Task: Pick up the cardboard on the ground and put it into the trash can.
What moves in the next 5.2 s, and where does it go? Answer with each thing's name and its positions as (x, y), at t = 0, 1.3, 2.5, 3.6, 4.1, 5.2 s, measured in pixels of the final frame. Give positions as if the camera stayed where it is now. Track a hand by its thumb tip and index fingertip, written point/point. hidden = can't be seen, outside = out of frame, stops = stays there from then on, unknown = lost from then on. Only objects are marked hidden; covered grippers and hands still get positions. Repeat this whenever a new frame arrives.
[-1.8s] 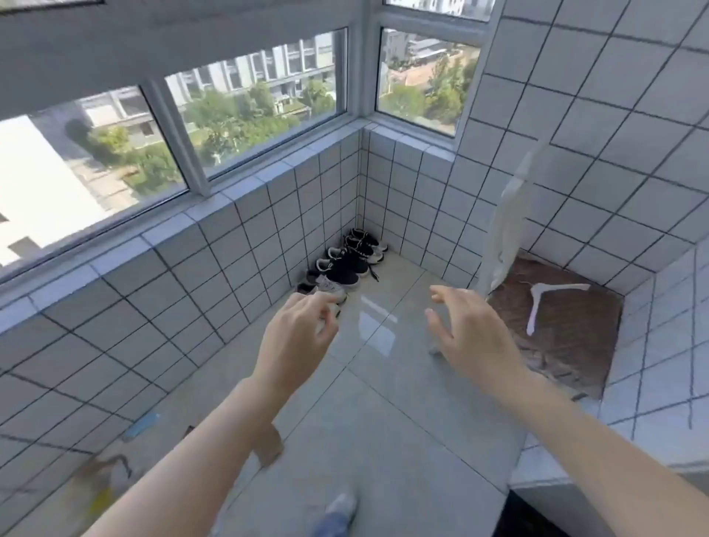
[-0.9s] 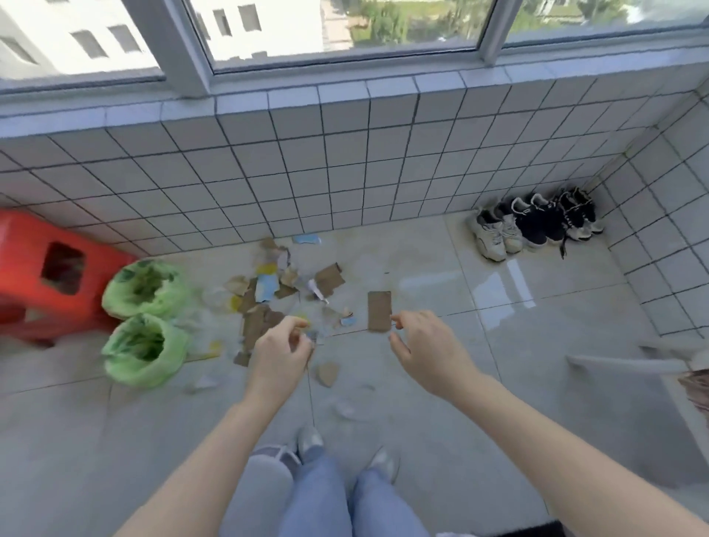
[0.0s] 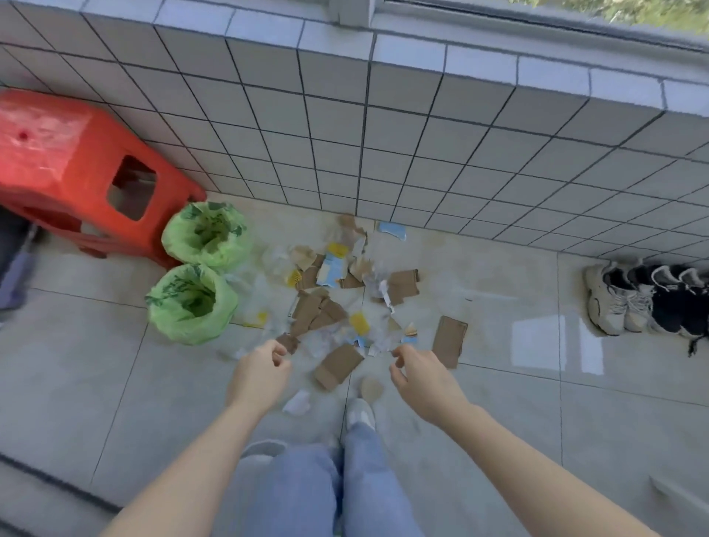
torn brown cardboard piece: (329, 314) (329, 314) (327, 312) (345, 326) stops
left hand: (280, 359)/(285, 356) (276, 345)/(284, 337) (308, 307)/(308, 302) (299, 300)/(300, 295) (304, 316)/(307, 310) (311, 321)/(309, 315)
right hand: (394, 360)/(394, 352) (322, 338)/(316, 330) (328, 322)/(335, 291) (346, 327)/(352, 322) (344, 321)/(345, 312) (337, 320)/(338, 309)

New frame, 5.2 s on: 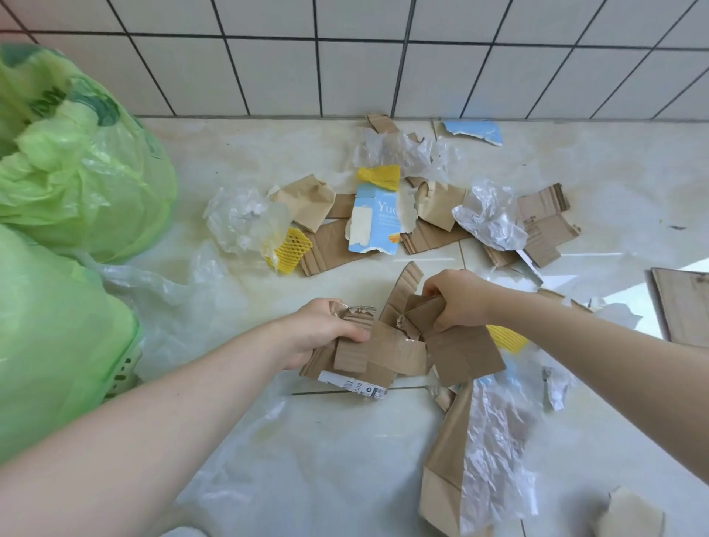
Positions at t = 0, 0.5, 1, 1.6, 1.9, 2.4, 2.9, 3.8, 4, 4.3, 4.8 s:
cardboard piece with white label: (368, 350) (249, 309) outside outside outside outside stops
torn brown cardboard piece: (456, 341) (375, 301) outside outside outside outside stops
corrugated cardboard with crumpled tan paper: (314, 219) (314, 219) (314, 219) (314, 219) (314, 219) (314, 219) (314, 219) (314, 219) (315, 207) (317, 222) (323, 265)
blue and white carton piece: (374, 219) (374, 219) (374, 219) (374, 219) (374, 219) (374, 219) (374, 219) (374, 219) (371, 218) (377, 227) (396, 269)
left hand: (370, 341)/(362, 326) (243, 306)/(218, 275) outside outside outside outside (272, 339)/(288, 329) (302, 203)/(286, 181) (319, 204)/(298, 171) (327, 220)/(302, 182) (321, 264)/(309, 247)
right hand: (433, 327)/(422, 300) (357, 271)/(355, 269) outside outside outside outside/(11, 269) (388, 332)/(373, 326) (394, 194)/(407, 185) (365, 208)/(405, 194) (367, 225)/(405, 200) (390, 283)/(410, 245)

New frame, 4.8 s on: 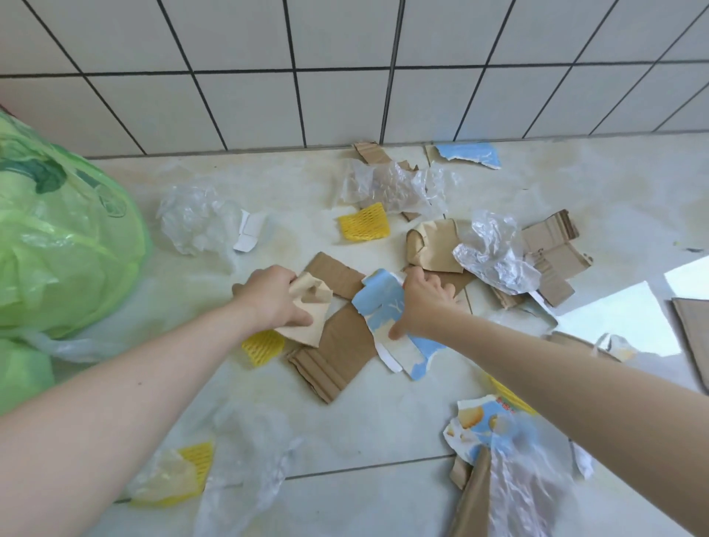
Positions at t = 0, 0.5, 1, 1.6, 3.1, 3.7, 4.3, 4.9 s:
corrugated cardboard with crumpled tan paper: (314, 319) (344, 359) (351, 353) (339, 309) (354, 263) (256, 271) outside outside
blue and white carton piece: (394, 321) (430, 353) (410, 343) (424, 325) (410, 256) (376, 272) outside outside
left hand: (311, 319)/(296, 301) (348, 381)/(322, 372) (357, 359)/(341, 351) (335, 322)/(328, 311) (354, 281)/(341, 270) (262, 302)/(245, 285) outside outside
right hand: (389, 336)/(408, 288) (429, 361)/(450, 340) (414, 340)/(424, 322) (427, 322)/(431, 306) (417, 252)/(419, 241) (382, 255)/(390, 228) outside outside

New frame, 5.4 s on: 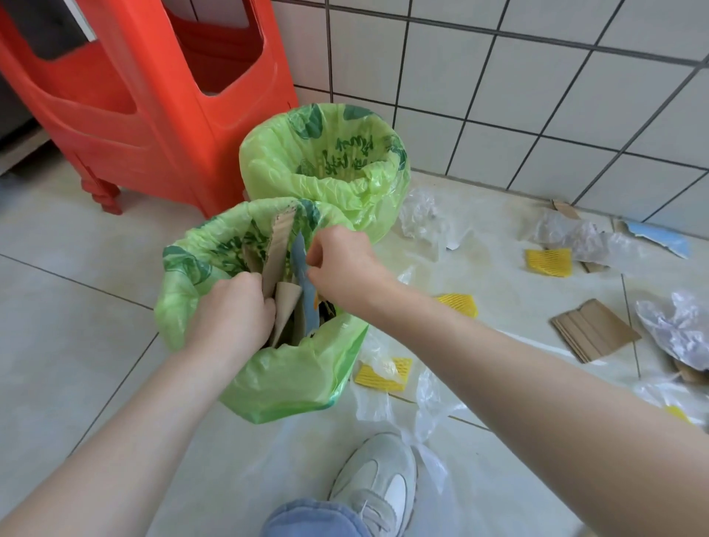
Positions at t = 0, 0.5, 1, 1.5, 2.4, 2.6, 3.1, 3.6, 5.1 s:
blue and white carton piece: (305, 286) (317, 282) (330, 277) stops
square corrugated cardboard piece: (594, 330) (594, 330) (594, 330) (631, 331) (602, 337) (601, 345) (663, 388) (676, 445) (523, 291)
small brown and white cardboard scraps: outside outside outside outside outside outside outside outside (615, 321)
left hand: (264, 296)/(262, 309) (339, 232)/(335, 204) (507, 340)/(510, 336) (581, 339)/(571, 327) (589, 354)/(570, 298) (582, 361)/(570, 318) (662, 406)/(641, 389) (669, 465)/(643, 441) (516, 302)/(507, 276)
right hand: (322, 267)/(313, 263) (413, 239)/(400, 238) (593, 352)/(581, 344) outside outside outside outside outside (641, 333)/(646, 338)

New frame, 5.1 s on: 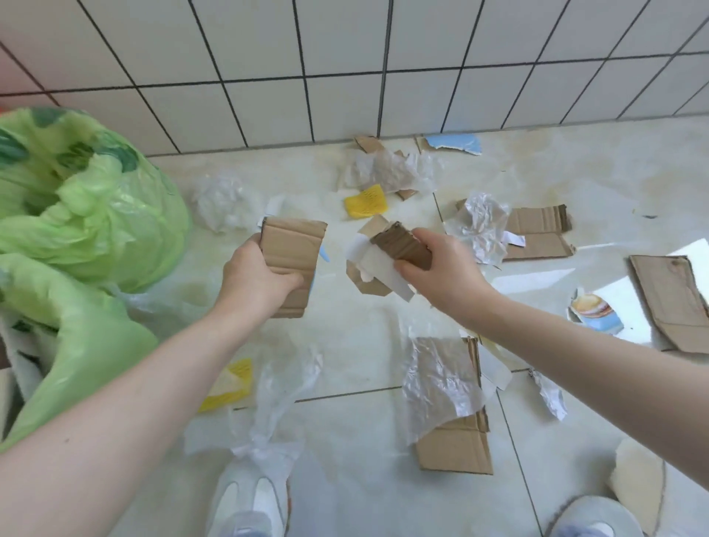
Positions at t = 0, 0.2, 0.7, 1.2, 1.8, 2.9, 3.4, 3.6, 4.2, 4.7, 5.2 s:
square corrugated cardboard piece: (290, 264) (209, 259) outside outside outside hidden outside hidden hidden hidden hidden
small brown and white cardboard scraps: (385, 257) (322, 237) (23, 247) outside outside (33, 353) stops
long cardboard strips: (380, 158) (380, 158) (380, 158) (380, 158) (380, 158) (380, 158) (380, 158) (380, 158) (380, 158) (400, 170) (363, 197)
large creased cardboard flap: (532, 233) (532, 233) (532, 233) (532, 233) (532, 233) (532, 233) (532, 233) (532, 233) (532, 233) (534, 239) (512, 253)
left hand: (298, 274)/(285, 249) (224, 256)/(203, 233) outside outside outside outside (269, 289)/(276, 286) (340, 273)/(348, 273) (419, 210)/(423, 196) (400, 191)/(427, 171) (403, 215)/(401, 190)
right hand: (406, 260)/(413, 263) (339, 236)/(337, 237) (67, 236)/(50, 173) outside (5, 312)/outside (41, 255)/(32, 247) (363, 254)/(352, 255) (428, 241)/(417, 244) (527, 233)/(526, 216) (499, 238)/(521, 216) (491, 238)/(516, 231)

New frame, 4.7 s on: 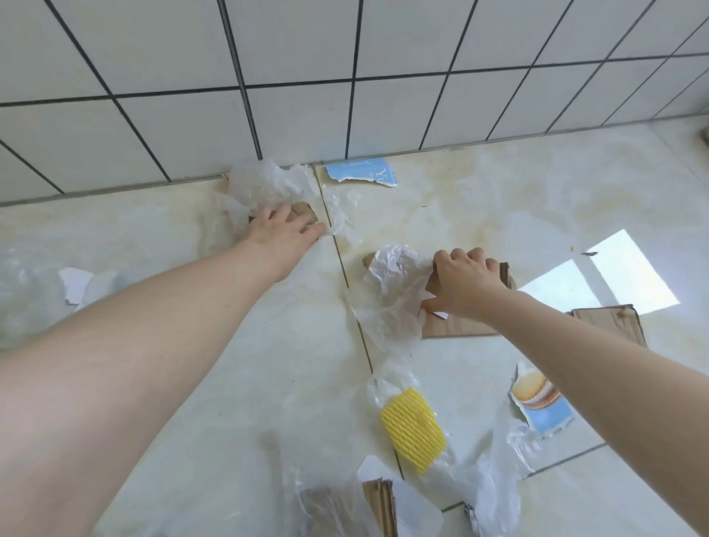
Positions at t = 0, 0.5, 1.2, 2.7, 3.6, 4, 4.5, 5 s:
long cardboard strips: (290, 214) (240, 256) (274, 311) (259, 309) outside outside hidden hidden
large creased cardboard flap: (460, 304) (431, 337) (412, 382) (396, 323) (118, 424) outside hidden hidden
left hand: (286, 248)/(322, 216) (290, 284)/(288, 246) (285, 312)/(273, 282) (271, 342)/(243, 298) outside unknown
right hand: (417, 304)/(443, 270) (405, 311)/(435, 304) (401, 351)/(410, 365) (405, 310)/(409, 309) (114, 379)/(188, 366) outside unknown

